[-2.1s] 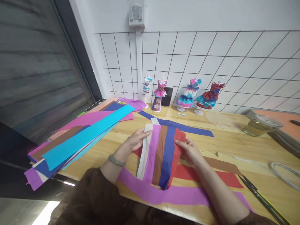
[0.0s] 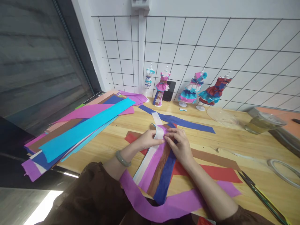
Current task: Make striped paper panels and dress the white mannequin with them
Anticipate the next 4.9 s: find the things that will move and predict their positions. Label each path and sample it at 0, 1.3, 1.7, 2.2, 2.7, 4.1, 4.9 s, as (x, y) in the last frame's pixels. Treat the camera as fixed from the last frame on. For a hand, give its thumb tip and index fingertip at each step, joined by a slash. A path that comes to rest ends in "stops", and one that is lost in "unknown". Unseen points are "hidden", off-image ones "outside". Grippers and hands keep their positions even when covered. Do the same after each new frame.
striped paper panel: (157, 164) (158, 166) (158, 166) (158, 166) (157, 164) (154, 142) (151, 141)
left hand: (166, 142)/(166, 139) (165, 141)/(166, 140) (165, 142)/(165, 142) (165, 142)/(164, 143) (162, 140)/(163, 139) (150, 126)/(150, 119) (147, 123)/(148, 118)
right hand: (166, 137)/(165, 136) (169, 136)/(166, 137) (171, 135)/(168, 136) (173, 134)/(170, 134) (177, 131)/(175, 131) unknown

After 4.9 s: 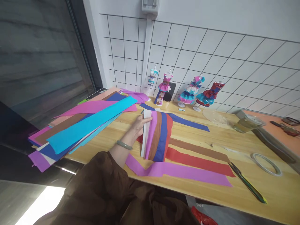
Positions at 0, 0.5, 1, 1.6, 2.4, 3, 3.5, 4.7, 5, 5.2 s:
striped paper panel: (156, 135) (156, 133) (161, 129) (159, 130) (159, 126) (158, 124) (158, 121) (155, 118) (155, 119) (155, 121)
left hand: (153, 119)/(153, 114) (149, 115)/(149, 112) (156, 122)/(157, 116) (156, 123)/(155, 115) (157, 124)/(155, 115) (157, 128)/(157, 118) (155, 125)/(155, 117) (151, 120)/(150, 115) (145, 113)/(147, 113) (145, 114)/(147, 114)

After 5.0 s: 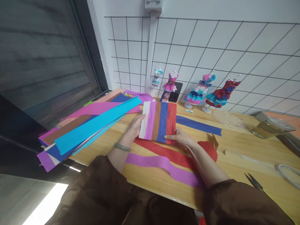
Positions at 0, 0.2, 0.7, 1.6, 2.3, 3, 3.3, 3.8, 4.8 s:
striped paper panel: (158, 122) (159, 124) (160, 124) (160, 124) (161, 123) (160, 134) (160, 136) (169, 141) (170, 142)
left hand: (148, 115)/(150, 115) (148, 116)/(151, 116) (148, 117)/(151, 117) (147, 117)/(151, 116) (148, 115)/(150, 114) (153, 127)/(156, 121) (152, 128)/(157, 122) (155, 135)/(160, 128) (153, 127)/(153, 123)
right hand: (166, 137)/(163, 130) (168, 131)/(165, 128) (171, 128)/(168, 125) (171, 127)/(169, 125) (173, 124)/(171, 123) (191, 116)/(172, 119) (185, 119)/(181, 116) (212, 122)/(204, 121) (199, 132)/(198, 128)

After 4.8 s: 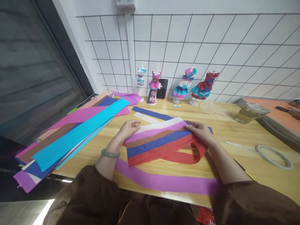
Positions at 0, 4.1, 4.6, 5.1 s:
striped paper panel: (159, 140) hidden (196, 133) (192, 144)
purple paper strip: (164, 183) (96, 96) (95, 114) (76, 127)
red paper strip: (183, 157) (111, 87) (104, 115) (103, 116)
brown paper strip: hidden (122, 91) (119, 107) (117, 109)
dark blue paper strip: (157, 115) (157, 115) (157, 115) (170, 120)
left hand: (141, 128)/(141, 123) (97, 83)/(98, 85) (90, 123)/(88, 117) (146, 115)/(147, 114)

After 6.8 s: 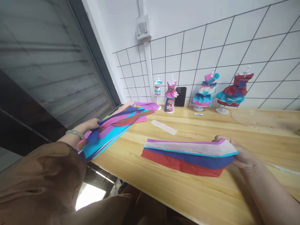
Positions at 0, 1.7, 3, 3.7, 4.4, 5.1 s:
striped paper panel: (190, 156) (174, 150) (178, 146) (177, 143) stops
dark blue paper strip: (94, 136) (100, 130) stops
right hand: (219, 147)/(217, 145) (204, 141)/(200, 138) (210, 135)/(213, 141) (213, 132)/(211, 137) stops

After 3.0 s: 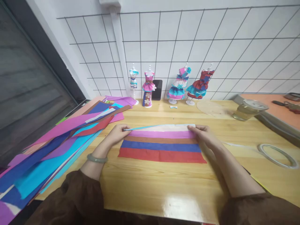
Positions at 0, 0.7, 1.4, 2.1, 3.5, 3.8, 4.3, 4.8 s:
striped paper panel: (162, 144) (160, 140) (160, 144) (158, 141) (155, 142) stops
left hand: (131, 131)/(132, 131) (129, 122)/(131, 124) (129, 123)/(129, 127) (125, 123)/(126, 127) (151, 151)/(151, 134) unknown
right hand: (189, 127)/(190, 133) (190, 124)/(187, 129) (190, 125)/(187, 127) (189, 125)/(187, 129) (159, 144)/(160, 130) (161, 143)/(163, 129) (166, 141)/(168, 129) (167, 140)/(169, 128)

